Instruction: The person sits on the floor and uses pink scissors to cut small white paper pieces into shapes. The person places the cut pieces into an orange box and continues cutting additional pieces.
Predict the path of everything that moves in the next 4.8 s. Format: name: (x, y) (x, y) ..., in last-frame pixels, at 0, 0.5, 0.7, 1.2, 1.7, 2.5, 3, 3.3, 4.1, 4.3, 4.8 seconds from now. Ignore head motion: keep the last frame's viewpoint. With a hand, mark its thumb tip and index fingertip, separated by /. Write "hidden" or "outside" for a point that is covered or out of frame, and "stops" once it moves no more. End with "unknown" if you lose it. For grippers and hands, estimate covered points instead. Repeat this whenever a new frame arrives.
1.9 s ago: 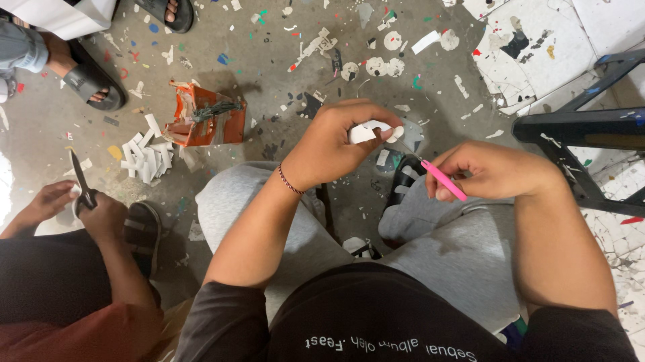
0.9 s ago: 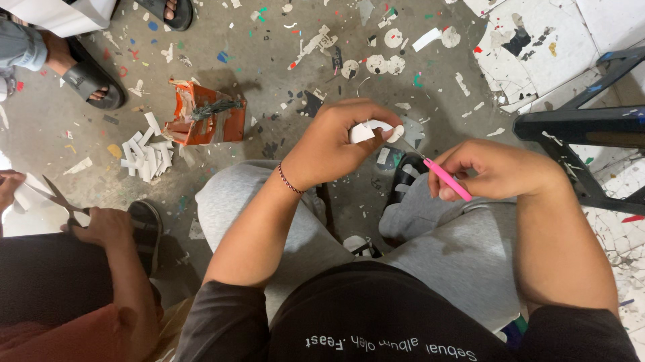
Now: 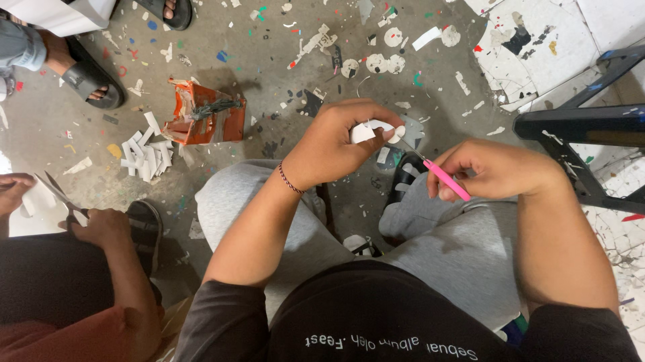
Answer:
left hand: (387, 134)/(399, 122) (386, 133)/(397, 123) (385, 136)/(398, 124) (387, 136)/(398, 124) (386, 137)/(399, 125) (386, 136)/(399, 126) (387, 136)/(398, 126) (390, 138)/(399, 128) (387, 133)/(394, 123) (388, 135)/(394, 125) (389, 130)/(390, 138)
right hand: (442, 201)/(435, 196) (444, 201)/(441, 199) (443, 202)/(441, 200) (442, 202)/(440, 199) (442, 200)/(439, 198) (445, 201)/(443, 199) (444, 201)/(442, 199) (445, 202)/(443, 198) (449, 204)/(451, 201) (451, 205)/(451, 202) (456, 207)/(455, 203)

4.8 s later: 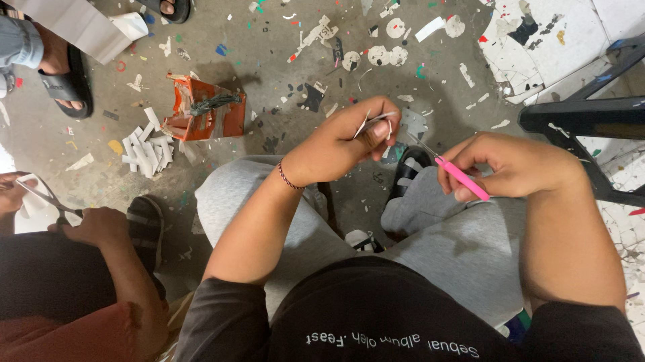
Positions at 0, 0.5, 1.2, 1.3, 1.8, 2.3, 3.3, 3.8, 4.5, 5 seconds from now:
pink-handled scissors: (446, 166) (444, 168) (442, 166) (442, 166) (442, 166) (441, 164) (460, 114) (506, 55) outside outside
white paper scrap: (365, 123) (364, 116) (360, 122) (360, 122) (362, 123) (360, 122) (365, 98) (347, 59) (352, 82) (339, 79)
left hand: (390, 126)/(391, 133) (398, 132)/(399, 134) (392, 134)/(403, 131) (393, 134)/(403, 131) (393, 136)/(404, 131) (396, 134)/(405, 131) (378, 98)/(383, 100) (361, 64)/(357, 67) (361, 89)/(362, 76) (363, 87)/(367, 77)
right hand: (459, 203)/(458, 199) (457, 208)/(459, 201) (453, 202)/(455, 199) (455, 202)/(455, 199) (453, 201)/(454, 198) (451, 200)/(453, 197) (460, 140)/(448, 113) (494, 60)/(491, 62) outside outside

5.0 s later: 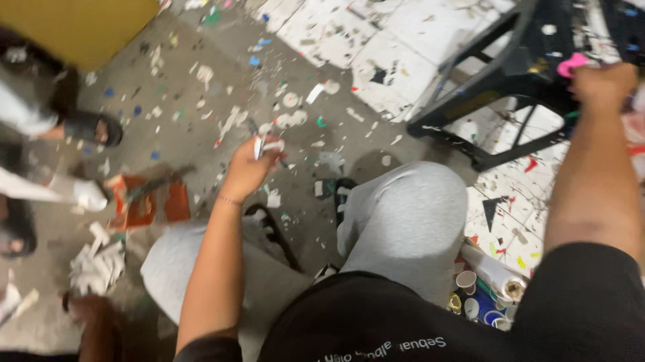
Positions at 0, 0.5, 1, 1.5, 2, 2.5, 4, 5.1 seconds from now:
white paper scrap: (259, 147) (265, 137) (276, 146) (287, 146) (281, 146) (285, 148) (279, 143) (289, 124)
small round-ended sticker cutout: hidden hidden (300, 138) (316, 143) (314, 130) (309, 131) (302, 139) (313, 111)
left hand: (279, 148)/(281, 141) (289, 136)/(292, 134) (298, 147)/(295, 149) (306, 146)/(308, 144) (301, 141)/(295, 150) (306, 142)/(306, 139) (298, 138)/(306, 138) (312, 128)/(311, 110)
right hand: (570, 73)/(583, 80) (381, 97)/(379, 95) (305, 139)/(299, 131) (324, 129)/(321, 135) (325, 126)/(321, 125) (320, 131)/(316, 129) (315, 135)/(301, 128) (332, 115)/(332, 115)

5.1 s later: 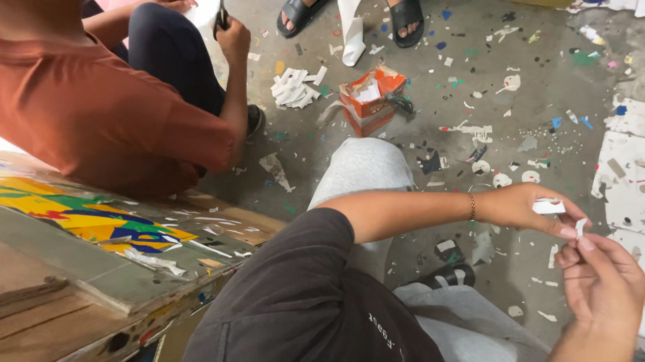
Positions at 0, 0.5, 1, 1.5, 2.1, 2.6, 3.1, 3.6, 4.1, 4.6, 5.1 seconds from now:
white paper scrap: (548, 207) (553, 145) (245, 39) (248, 69) (240, 70) (237, 72) (246, 66) (529, 69) (548, 201) (536, 219) (531, 232)
small round-ended sticker cutout: (582, 226) (596, 151) (250, 16) (232, 41) (214, 42) (208, 43) (218, 38) (576, 70) (576, 208) (556, 241) (551, 263)
left hand: (566, 236)/(583, 224) (585, 155)/(585, 144) outside (218, 17)/(222, 7) (198, 24)/(204, 21) (176, 5)/(180, 1) (204, 17)/(211, 17) (546, 89)/(559, 83) (563, 225)/(557, 223) (549, 240)/(553, 237) (550, 260)/(544, 259)
right hand: (585, 248)/(587, 248) (631, 251)/(629, 248) outside outside (642, 261)/(633, 262) unknown

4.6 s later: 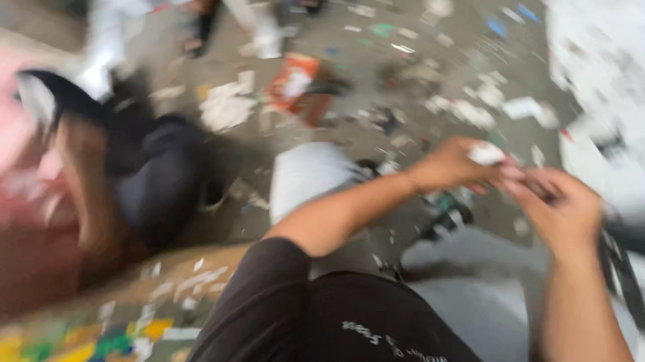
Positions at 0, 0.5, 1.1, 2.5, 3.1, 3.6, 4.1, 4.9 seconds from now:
white paper scrap: (485, 154) (482, 171) (479, 172) (488, 185) (496, 196) (485, 174) (483, 164) (287, 89)
small round-ended sticker cutout: (510, 169) (509, 195) (509, 192) (528, 187) (516, 184) (504, 180) (500, 176) (510, 175)
left hand: (502, 172)/(507, 166) (506, 194)/(503, 193) (503, 192)/(496, 196) (504, 193)/(515, 177) (493, 198)/(510, 186) (490, 185)/(497, 175) (495, 175)/(495, 169) (290, 92)/(290, 86)
right hand: (519, 191)/(523, 183) (507, 206)/(507, 201) (514, 201)/(518, 194) (539, 200)/(551, 185) (526, 191)/(531, 180) (506, 188)/(511, 186) (502, 185)/(509, 190) (529, 183)/(538, 185)

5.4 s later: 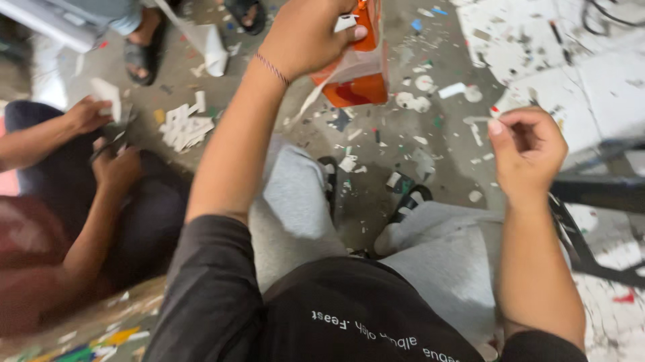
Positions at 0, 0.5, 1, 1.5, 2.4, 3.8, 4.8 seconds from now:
white paper scrap: (345, 23) (430, 70) (433, 71) (430, 81) (408, 73) (414, 77) (412, 78)
small round-ended sticker cutout: (478, 121) (525, 104) hidden hidden hidden hidden hidden
torn orange cardboard box: (353, 58) (418, 111) (410, 98) (502, 115) (473, 81) (467, 84) (465, 84)
left hand: (359, 34)/(343, 19) (450, 75)/(438, 75) (456, 75)/(447, 72) (428, 100)/(458, 42) (442, 93)/(444, 27) (446, 94)/(440, 45) (445, 95)/(435, 45)
right hand: (495, 126)/(504, 129) (524, 113)/(553, 98) (408, 161)/(482, 91) (583, 135)/outside outside (539, 103)/(555, 95) (524, 116)/(552, 102)

